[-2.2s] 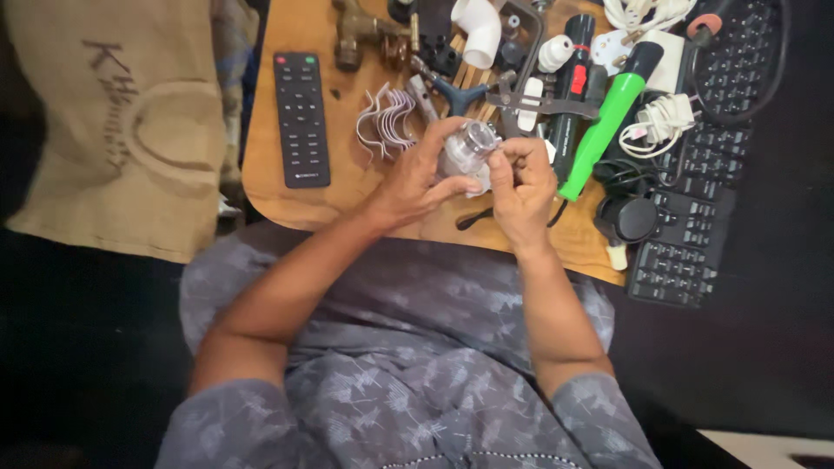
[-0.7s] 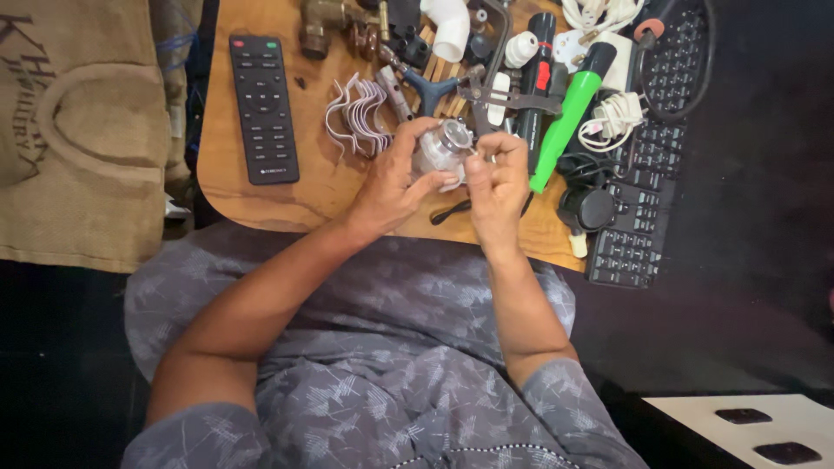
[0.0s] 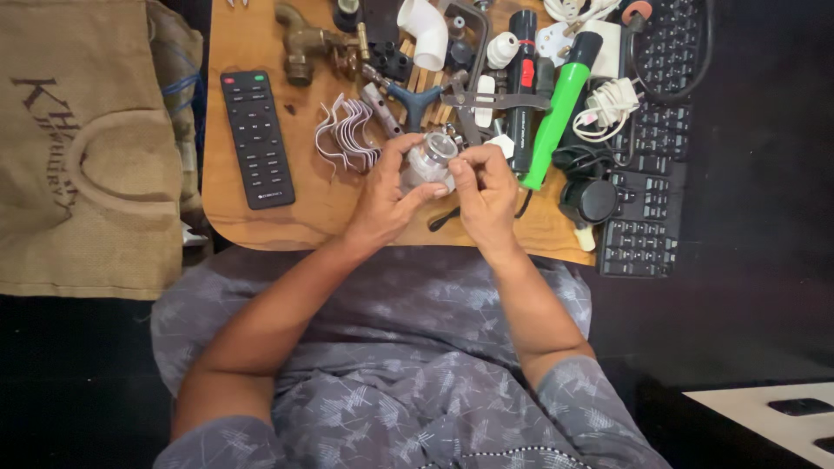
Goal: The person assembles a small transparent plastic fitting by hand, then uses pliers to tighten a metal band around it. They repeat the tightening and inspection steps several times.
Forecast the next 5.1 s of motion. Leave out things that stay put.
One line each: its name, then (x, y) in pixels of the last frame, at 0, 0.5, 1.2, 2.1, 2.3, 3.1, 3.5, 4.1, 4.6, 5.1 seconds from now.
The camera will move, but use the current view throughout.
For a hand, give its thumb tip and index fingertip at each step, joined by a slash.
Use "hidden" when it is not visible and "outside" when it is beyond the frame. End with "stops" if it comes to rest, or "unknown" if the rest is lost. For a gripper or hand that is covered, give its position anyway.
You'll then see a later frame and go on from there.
transparent plastic fitting with metal band: (431, 160) (432, 159) (430, 159) (421, 169) (422, 170) (417, 171) (416, 169) (419, 171) (419, 168) (419, 163)
left hand: (441, 187)/(420, 137) (443, 186)/(422, 138) (437, 185)/(421, 137) (416, 187)/(421, 142) (416, 188)/(420, 136) (408, 184)/(420, 143) (405, 181)/(414, 141) (407, 184)/(420, 141) (413, 187)/(421, 140) (414, 184)/(420, 138)
right hand: (453, 159)/(459, 156) (456, 166)/(467, 158) (451, 172)/(469, 152) (462, 150)/(447, 152) (455, 158)/(442, 155) (448, 170)/(445, 159) (444, 172)/(445, 159) (447, 169)/(444, 161) (445, 172)/(447, 163) (444, 175)/(450, 162)

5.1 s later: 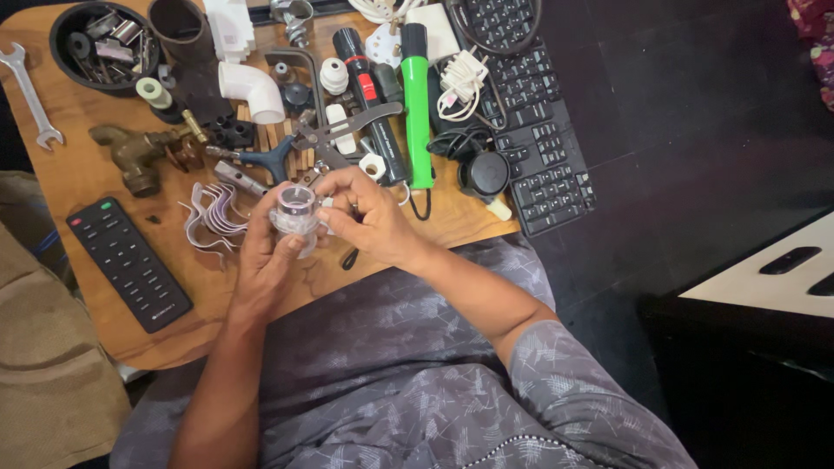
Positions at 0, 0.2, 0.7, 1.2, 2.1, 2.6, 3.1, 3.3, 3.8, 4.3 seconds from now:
transparent plastic fitting with metal band: (296, 214) (298, 215) (295, 213) (298, 215) (312, 207) stops
left hand: (300, 236)/(288, 188) (301, 237)/(291, 188) (299, 236)/(288, 189) (302, 237)/(289, 190) (316, 235)/(297, 184) stops
right hand: (325, 215)/(325, 199) (322, 210)/(323, 199) (323, 214)/(324, 198) (324, 206)/(327, 201) (338, 209)/(345, 188) (335, 204)/(339, 191) stops

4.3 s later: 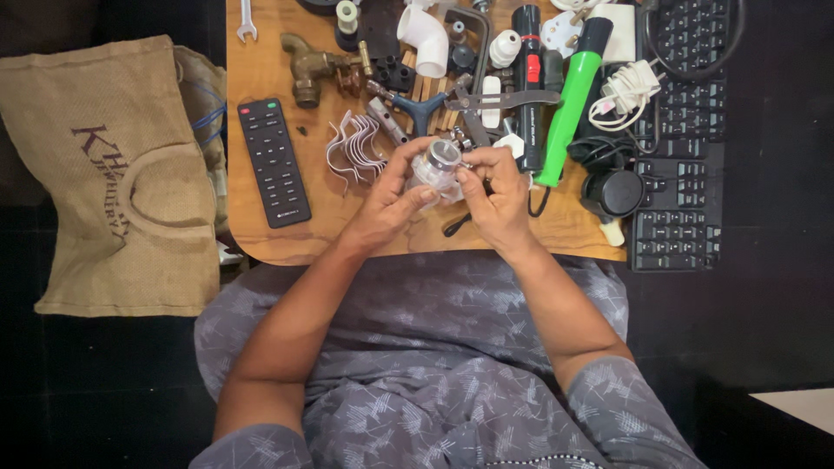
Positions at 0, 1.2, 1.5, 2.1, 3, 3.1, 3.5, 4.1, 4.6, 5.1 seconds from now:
transparent plastic fitting with metal band: (437, 165) (439, 165) (438, 164) (438, 162) (427, 178) (426, 174) (417, 180) (396, 185) (421, 182) (425, 180)
left hand: (434, 192)/(435, 143) (433, 190)/(435, 142) (430, 187)/(436, 145) (433, 187)/(434, 142) (418, 184)/(434, 144) (417, 184)/(430, 145) (396, 175)/(426, 156) (380, 189)/(399, 158) (403, 191)/(420, 153) (410, 192)/(428, 149)
right hand: (462, 172)/(471, 162) (463, 173)/(473, 162) (464, 173)/(472, 159) (464, 164)/(472, 162) (457, 174)/(453, 166) (456, 172)/(451, 164) (446, 183)/(449, 164) (417, 186)/(417, 171) (448, 180)/(447, 170) (454, 179)/(459, 166)

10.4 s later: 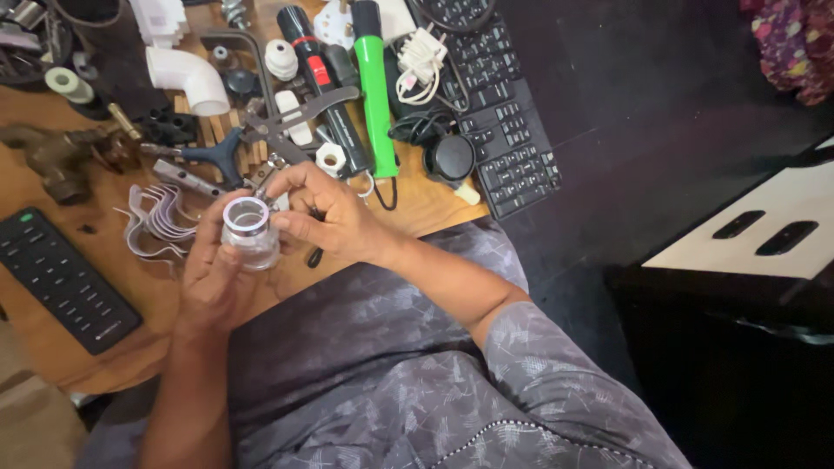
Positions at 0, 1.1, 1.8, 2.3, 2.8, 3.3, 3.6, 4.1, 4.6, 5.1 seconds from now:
transparent plastic fitting with metal band: (249, 229) (258, 232) (262, 233) (260, 233) (267, 230) (264, 232) (268, 227) (266, 230) (262, 227) (245, 238)
left hand: (232, 249)/(245, 196) (225, 248)/(245, 199) (246, 261)/(247, 202) (246, 258)/(251, 203) (249, 253)/(256, 202) (247, 250)/(257, 201) (251, 247)/(258, 200) (249, 244)/(257, 198) (244, 244)/(255, 198) (230, 254)/(237, 209)
right hand: (283, 218)/(279, 202) (291, 221)/(296, 200) (291, 218)/(298, 199) (302, 230)/(293, 200) (291, 215)/(294, 201) (296, 226)/(298, 204) (296, 204)/(299, 202) (290, 207)/(295, 202) (293, 213)/(298, 200) (273, 226)/(274, 211)

